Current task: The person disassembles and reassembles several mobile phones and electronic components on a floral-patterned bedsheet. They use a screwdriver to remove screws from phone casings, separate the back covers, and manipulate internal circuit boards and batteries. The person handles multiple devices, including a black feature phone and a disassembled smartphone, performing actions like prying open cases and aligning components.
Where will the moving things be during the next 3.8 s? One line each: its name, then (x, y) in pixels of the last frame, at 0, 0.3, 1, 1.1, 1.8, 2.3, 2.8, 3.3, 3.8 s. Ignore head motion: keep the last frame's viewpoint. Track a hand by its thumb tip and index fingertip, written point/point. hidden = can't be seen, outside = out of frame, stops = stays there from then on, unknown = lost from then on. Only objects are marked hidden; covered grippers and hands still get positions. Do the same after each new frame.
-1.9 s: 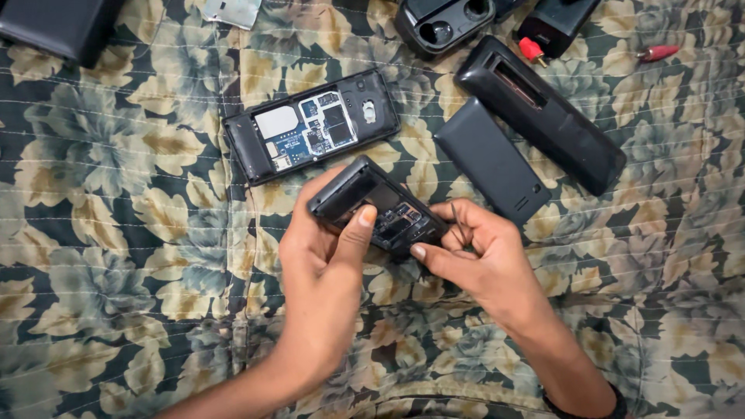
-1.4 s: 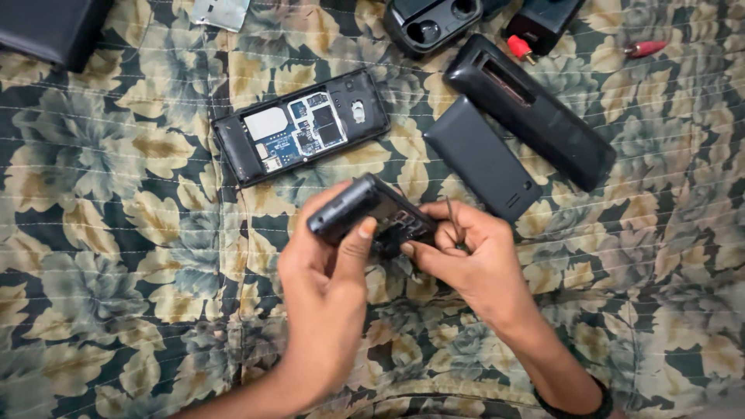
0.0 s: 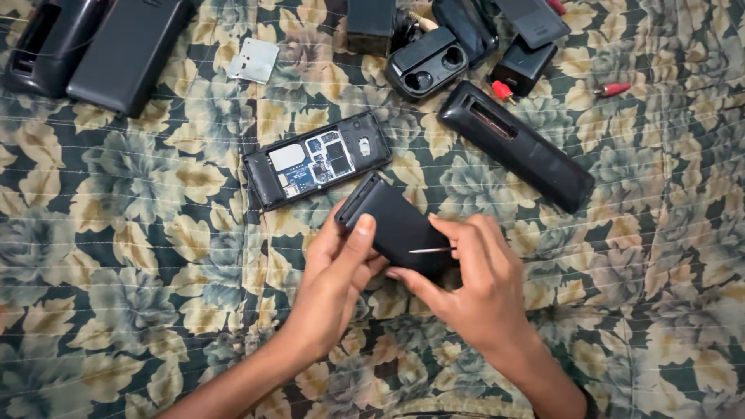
black feature phone: (390, 228) (394, 231) (396, 236) (396, 231) (417, 232) (427, 234) (438, 244) (436, 244) outside
dark phone back cover: (398, 230) (394, 229) (396, 236) (396, 231) (417, 233) (427, 237) (437, 249) (435, 248) outside
small green-handled screwdriver: (438, 249) (431, 253) (463, 249) (467, 248) (493, 245) (497, 245) hidden hidden hidden
left hand: (359, 220)/(379, 198) (378, 229)/(386, 206) (373, 225)/(379, 203) (377, 223)/(380, 196) (389, 264)/(389, 242) (396, 266)/(387, 243) (403, 269)/(402, 229) (388, 262)/(390, 235) (171, 66)/(99, 9)
right hand: (396, 272)/(436, 221) (389, 270)/(435, 224) (448, 268)/(454, 277) (448, 264)/(449, 270) (472, 253)/(469, 234) (466, 250)/(467, 230) (475, 258)/(481, 223) (483, 239)/(484, 226) (519, 216)/(529, 189)

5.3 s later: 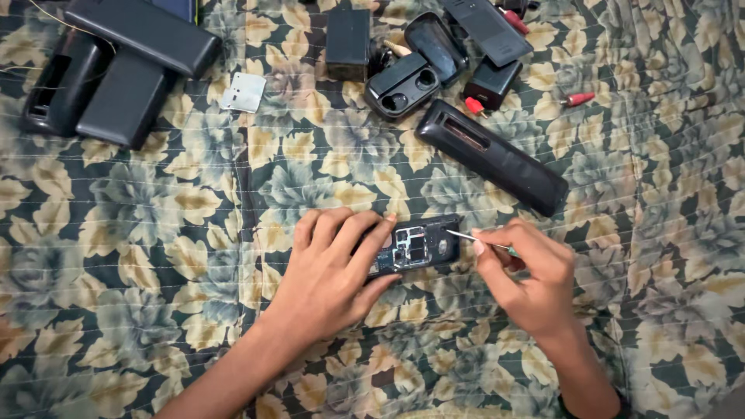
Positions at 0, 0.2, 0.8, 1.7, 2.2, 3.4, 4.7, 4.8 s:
small green-handled screwdriver: (482, 240) (466, 246) (485, 234) (488, 233) (482, 237) (488, 228) (478, 229) (479, 228)
left hand: (392, 280)/(388, 219) (392, 280)/(388, 219) (392, 278)/(389, 217) (392, 278)/(387, 216) (394, 277)/(387, 217) (402, 287)/(377, 226) stops
right hand: (480, 242)/(479, 234) (472, 253)/(468, 237) (505, 241)/(509, 213) (512, 231)/(514, 213) (503, 234)/(502, 213) (512, 228)/(509, 210) (519, 228)/(521, 198) (519, 230)/(523, 198)

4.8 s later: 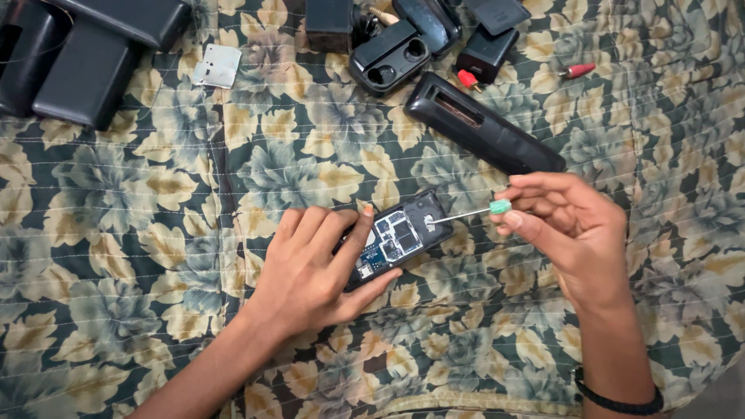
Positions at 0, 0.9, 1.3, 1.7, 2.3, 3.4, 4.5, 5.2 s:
open phone with blue circuit board: (385, 241) (387, 239) (387, 238) (386, 236) (369, 212) (367, 210) (319, 180) (310, 183)
small green-handled screwdriver: (474, 213) (471, 210) (471, 210) (471, 210) (444, 168) (445, 170) (378, 145) (378, 145)
black remote control: (485, 126) (485, 126) (485, 126) (485, 126) (485, 126) (485, 126) (478, 127) (475, 145)
left hand: (391, 276)/(365, 211) (393, 274)/(366, 212) (394, 272)/(369, 208) (393, 273)/(360, 209) (375, 246)/(349, 182) (373, 244)/(347, 180) (321, 218)/(289, 153) (315, 221)/(281, 155)
right hand: (514, 214)/(518, 181) (545, 186)/(534, 167) (569, 183)/(535, 164) (565, 177)/(559, 165) (472, 196)/(482, 151) (456, 171)/(468, 152) (464, 184)/(472, 157) (494, 192)/(496, 144)

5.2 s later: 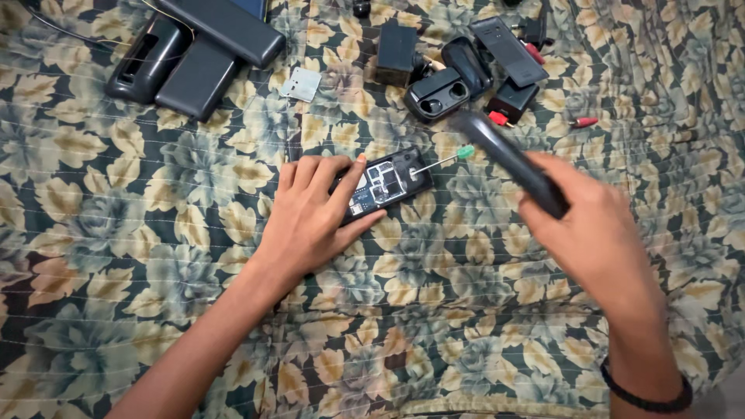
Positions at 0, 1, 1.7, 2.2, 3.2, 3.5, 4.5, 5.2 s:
small green-handled screwdriver: (443, 161) (434, 164) (434, 164) (442, 160) (435, 175) stops
black remote control: (512, 163) (538, 175) (538, 175) (538, 175) (538, 175) (538, 175) (470, 199) (426, 242)
left hand: (376, 217)/(359, 160) (381, 215)/(360, 158) (379, 216)/(362, 162) (379, 216)/(359, 162) (392, 216)/(365, 169) (390, 213)/(363, 167) (375, 205)/(353, 138) (371, 205)/(350, 142)
right hand: (526, 201)/(526, 165) (462, 156)/(449, 153) (456, 159)/(448, 145) (501, 195)/(532, 147) (436, 202)/(432, 185) (509, 192)/(552, 150) (463, 230)/(476, 218) (447, 262)/(456, 245)

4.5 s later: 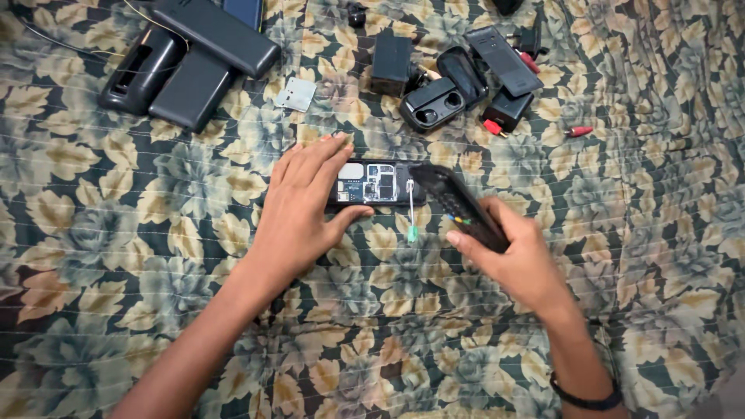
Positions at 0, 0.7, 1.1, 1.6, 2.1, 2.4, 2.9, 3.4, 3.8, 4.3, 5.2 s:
open phone with blue circuit board: (372, 183) (366, 182) (371, 183) (375, 179) (372, 179) (372, 178) (372, 174) (360, 166) (361, 166) (385, 196) (381, 193)
black remote control: (461, 207) (419, 250) (433, 281) (430, 254) (427, 265) (517, 237) (553, 190) (541, 195) stops
left hand: (367, 214)/(345, 148) (363, 214)/(342, 152) (368, 211)/(349, 153) (369, 211)/(348, 152) (369, 208)/(348, 152) (368, 209)/(348, 152) (370, 203)/(341, 148) (361, 192)/(328, 147) (362, 194)/(328, 145) (374, 224)/(361, 175) (375, 223)/(362, 168)
right hand: (455, 238)/(468, 226) (440, 269)/(448, 253) (450, 298)/(453, 282) (447, 271)/(460, 257) (452, 282)/(461, 261) (483, 256)/(486, 249) (520, 212)/(544, 195) (439, 280)/(426, 258) (427, 280)/(421, 268) (430, 274)/(430, 266) (427, 280)/(421, 267)

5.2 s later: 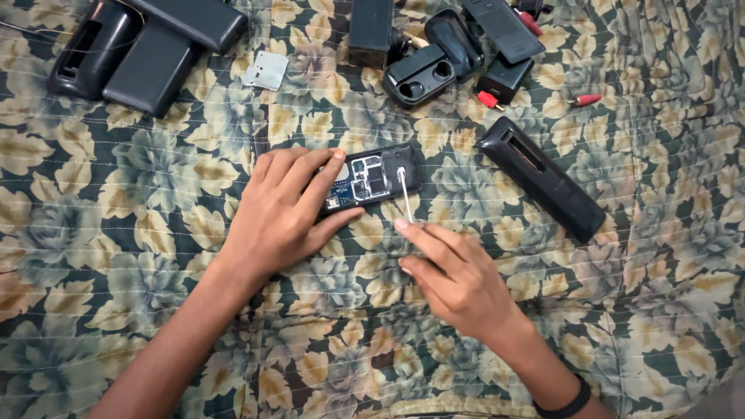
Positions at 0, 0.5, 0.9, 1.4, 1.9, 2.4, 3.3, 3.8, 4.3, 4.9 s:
small green-handled screwdriver: (406, 203) (462, 192) (458, 181) stops
right hand: (416, 272)/(408, 259) (451, 238)/(453, 229) (468, 221)/(470, 215) (507, 219)/(500, 212) (514, 219)/(508, 212) (512, 221)/(508, 215) (520, 215)/(513, 204) (512, 219)/(506, 213) (517, 210)/(503, 199) (515, 211)/(503, 191)

